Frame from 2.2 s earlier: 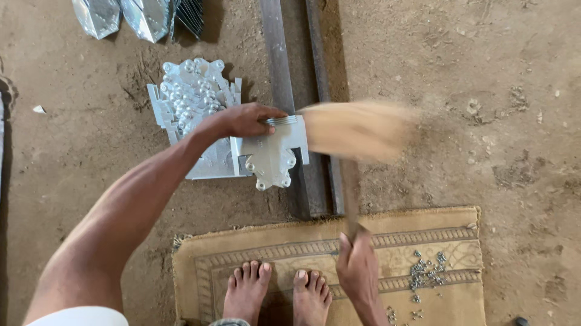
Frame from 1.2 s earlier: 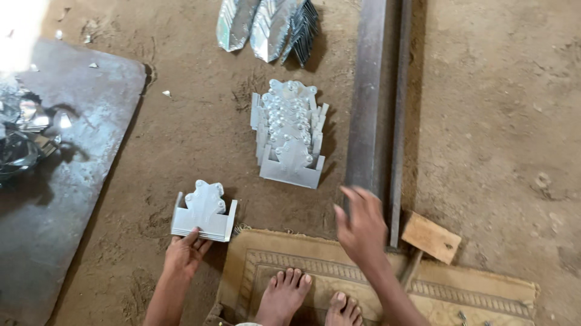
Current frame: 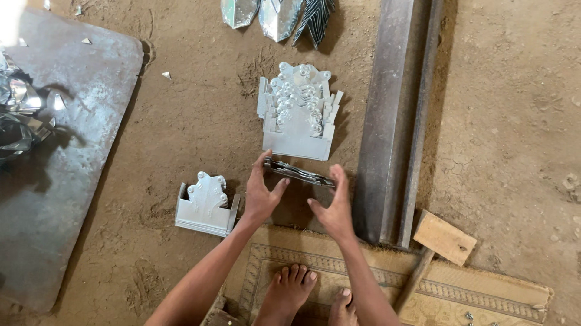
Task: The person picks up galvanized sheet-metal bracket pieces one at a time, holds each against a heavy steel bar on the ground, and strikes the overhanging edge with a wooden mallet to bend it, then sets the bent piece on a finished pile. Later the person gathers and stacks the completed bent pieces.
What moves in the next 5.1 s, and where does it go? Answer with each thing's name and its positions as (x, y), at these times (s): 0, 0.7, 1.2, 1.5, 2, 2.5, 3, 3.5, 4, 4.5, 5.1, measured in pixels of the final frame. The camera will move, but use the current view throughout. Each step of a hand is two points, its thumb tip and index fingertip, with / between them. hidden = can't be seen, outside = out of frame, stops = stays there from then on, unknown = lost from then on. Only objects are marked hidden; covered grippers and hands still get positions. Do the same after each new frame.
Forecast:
wooden mallet: (441, 244) (441, 244) (441, 244) (441, 244) (441, 244) (441, 244) (431, 245) (452, 231) (465, 166) (473, 216) outside
stack of scalloped sheet-metal brackets: (300, 173) (295, 159) (291, 168) (294, 168) (318, 178) (359, 200) (339, 146) (357, 146) (358, 146) (378, 144) (352, 161)
left hand: (287, 180)/(270, 151) (279, 163)/(266, 146) (272, 173)/(247, 143) (274, 170)/(258, 148) (285, 187)/(282, 167) (347, 214)/(345, 204) (338, 158)/(330, 152) (355, 164)/(352, 158) (354, 166)/(347, 159) (365, 165)/(358, 141) (351, 147)/(367, 133)
right hand: (307, 200)/(337, 163) (307, 176)/(323, 148) (312, 183)/(322, 159) (315, 179)/(325, 157) (343, 192)/(341, 182) (381, 223)/(383, 207) (397, 306)/(414, 298) (407, 309)/(395, 305) (422, 270)/(416, 274) (409, 288)/(404, 290) outside

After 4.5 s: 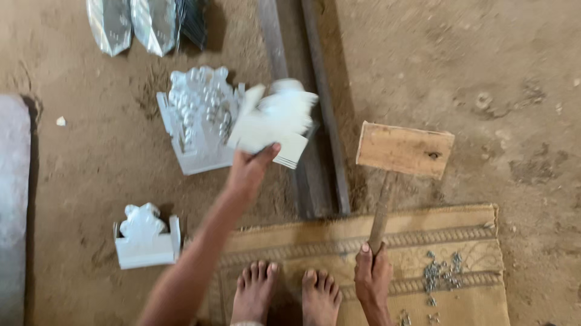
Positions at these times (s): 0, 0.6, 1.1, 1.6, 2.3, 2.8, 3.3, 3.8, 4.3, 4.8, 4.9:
wooden mallet: (401, 159) (544, 270) (389, 126) (392, 215) stops
stack of scalloped sheet-metal brackets: (274, 122) (273, 146) (273, 144) (177, 223) (146, 242) stops
stack of scalloped sheet-metal brackets: hidden hidden hidden hidden (203, 142) (211, 145) (208, 146) (202, 155) (225, 163) (257, 178) (263, 182)
left hand: (275, 147)/(267, 125) (270, 133)/(284, 114) (277, 131)/(288, 110) (162, 239)/(160, 226) (193, 188)/(161, 164) (205, 151)/(201, 108) (204, 168)/(183, 143) (202, 178)/(139, 162) (219, 172)/(183, 151) (235, 220)/(235, 190) (263, 220)/(263, 199)
right hand: (366, 247)/(365, 250) (427, 264)/(411, 264) (349, 223)/(350, 230) (271, 256)/(273, 264) (257, 239)/(258, 242) (256, 251)/(255, 248) (225, 117)/(215, 91) (243, 148)/(217, 130) (259, 183)/(253, 143) (287, 180)/(289, 166) (294, 183)/(293, 169)

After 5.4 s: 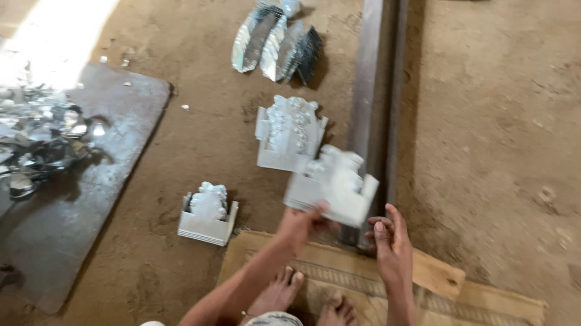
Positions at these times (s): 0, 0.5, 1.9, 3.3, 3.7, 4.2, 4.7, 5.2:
wooden mallet: (437, 275) (425, 285) (395, 181) (450, 193) (560, 196) (408, 168) (434, 249) (432, 241)
stack of scalloped sheet-metal brackets: (332, 187) (321, 172) (338, 164) (347, 170) (338, 147) (343, 148) (193, 230) (199, 222)
left hand: (321, 201)/(317, 192) (326, 185)/(328, 183) (341, 176)/(339, 170) (344, 162)/(356, 151) (337, 165)/(332, 165) (343, 166)/(335, 161) (194, 248)/(194, 247) (225, 197)/(220, 187)
right hand: (379, 224)/(387, 209) outside (396, 270)/(400, 269) (403, 273)/(404, 271) (438, 282)/(446, 269) (390, 255)/(403, 248) (412, 311)/(425, 303) (326, 177)/(329, 162)

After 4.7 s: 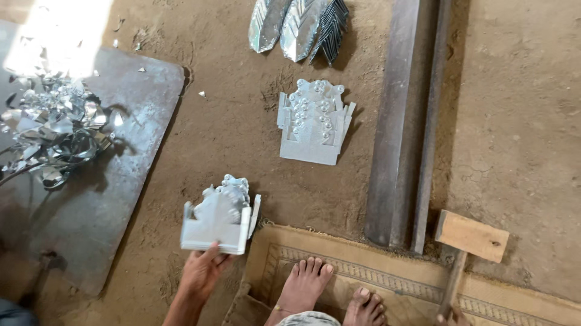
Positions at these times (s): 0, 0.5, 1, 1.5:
stack of scalloped sheet-metal brackets: (310, 140) (310, 140) (311, 144) (314, 158)
left hand: (217, 239)/(217, 236) (246, 189)/(241, 179) (305, 165)/(274, 129) (298, 171)/(285, 144)
right hand: (441, 306)/(456, 298) (354, 171)/(357, 153) (314, 132)/(317, 84) (333, 180)/(351, 143)

